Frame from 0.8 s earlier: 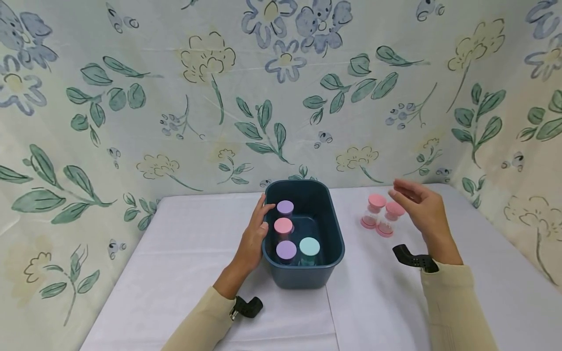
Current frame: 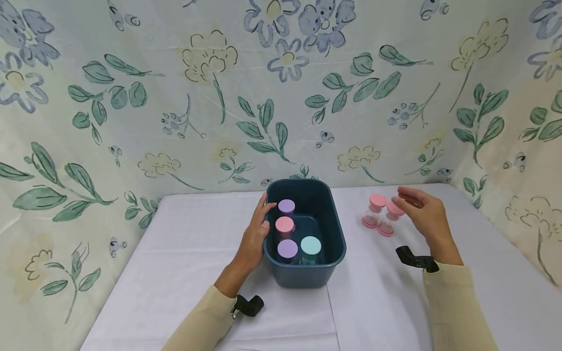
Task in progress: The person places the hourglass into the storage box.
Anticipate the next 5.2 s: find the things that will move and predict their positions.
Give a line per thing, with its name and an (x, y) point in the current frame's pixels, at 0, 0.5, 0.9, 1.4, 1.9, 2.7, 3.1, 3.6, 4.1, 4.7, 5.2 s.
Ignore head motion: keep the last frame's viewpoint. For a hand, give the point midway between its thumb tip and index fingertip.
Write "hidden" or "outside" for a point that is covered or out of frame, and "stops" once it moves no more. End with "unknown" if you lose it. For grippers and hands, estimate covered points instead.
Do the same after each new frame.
pink hourglass: (391, 218) (391, 218) (391, 218) (391, 219) (391, 219) (392, 219) (395, 216) (398, 211) (404, 208) (406, 204) (406, 200)

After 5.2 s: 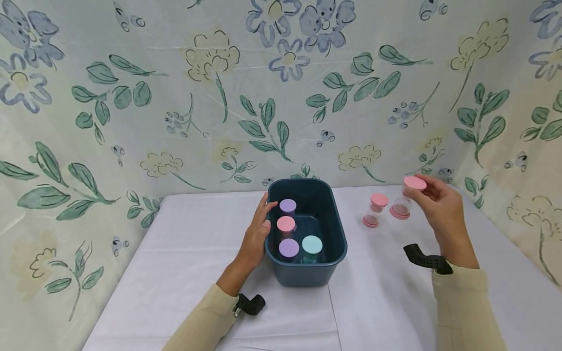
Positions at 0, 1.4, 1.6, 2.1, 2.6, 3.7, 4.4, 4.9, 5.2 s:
pink hourglass: (407, 198) (381, 194) (375, 195) (364, 196) (353, 200) (330, 206) (320, 209) (316, 212) (314, 213)
right hand: (418, 182) (391, 178) (385, 179) (376, 181) (363, 184) (337, 191) (326, 197) (319, 201) (317, 202)

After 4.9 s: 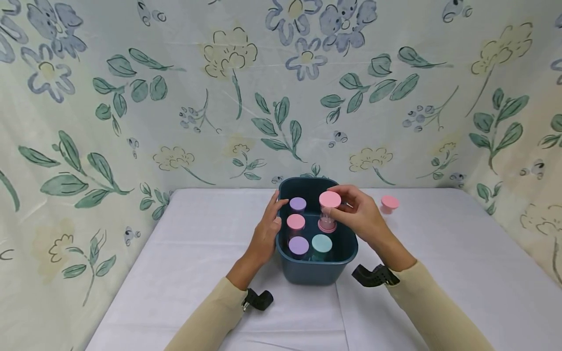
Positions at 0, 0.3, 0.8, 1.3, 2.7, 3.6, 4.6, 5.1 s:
pink hourglass: (328, 213) (326, 213) (326, 216) (323, 218) (319, 225) (317, 232) stops
right hand: (332, 201) (329, 203) (327, 202) (327, 206) (319, 217) (315, 225) stops

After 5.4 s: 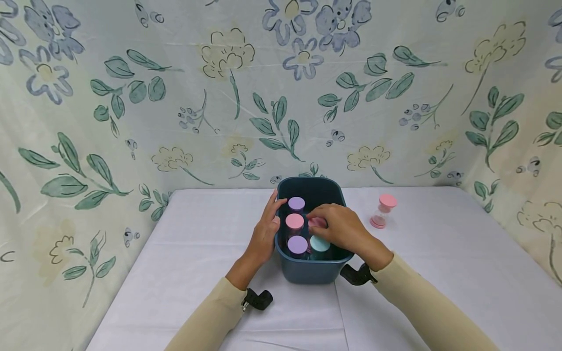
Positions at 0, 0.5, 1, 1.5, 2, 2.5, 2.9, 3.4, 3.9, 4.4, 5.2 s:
right hand: (313, 223) (313, 222) (314, 219) (317, 215) (321, 209) (326, 206) (329, 203) (349, 194) (366, 185) (383, 179) (402, 179)

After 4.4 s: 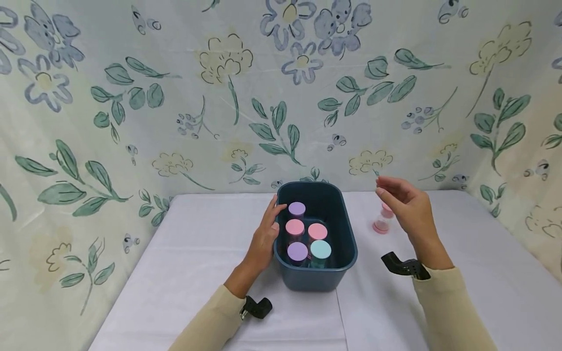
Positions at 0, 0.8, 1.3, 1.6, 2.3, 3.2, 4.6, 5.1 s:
right hand: (384, 184) (405, 184) (404, 186) (404, 188) (398, 194) (395, 199) (392, 201) (389, 199)

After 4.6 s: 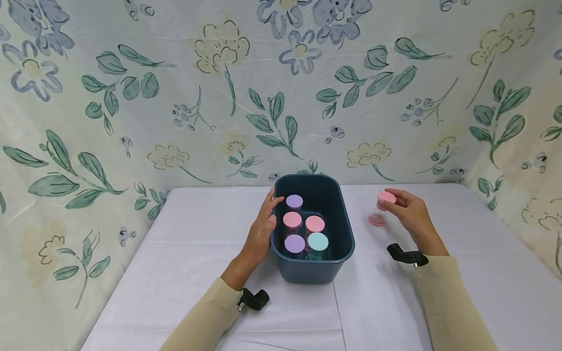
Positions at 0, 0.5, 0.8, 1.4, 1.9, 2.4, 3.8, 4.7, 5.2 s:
pink hourglass: (381, 209) (378, 207) (377, 205) (373, 202) (370, 201) (370, 197) (361, 178) (335, 175) (328, 181)
right hand: (390, 194) (388, 192) (387, 189) (383, 186) (380, 186) (380, 181) (372, 159) (343, 161) (333, 168)

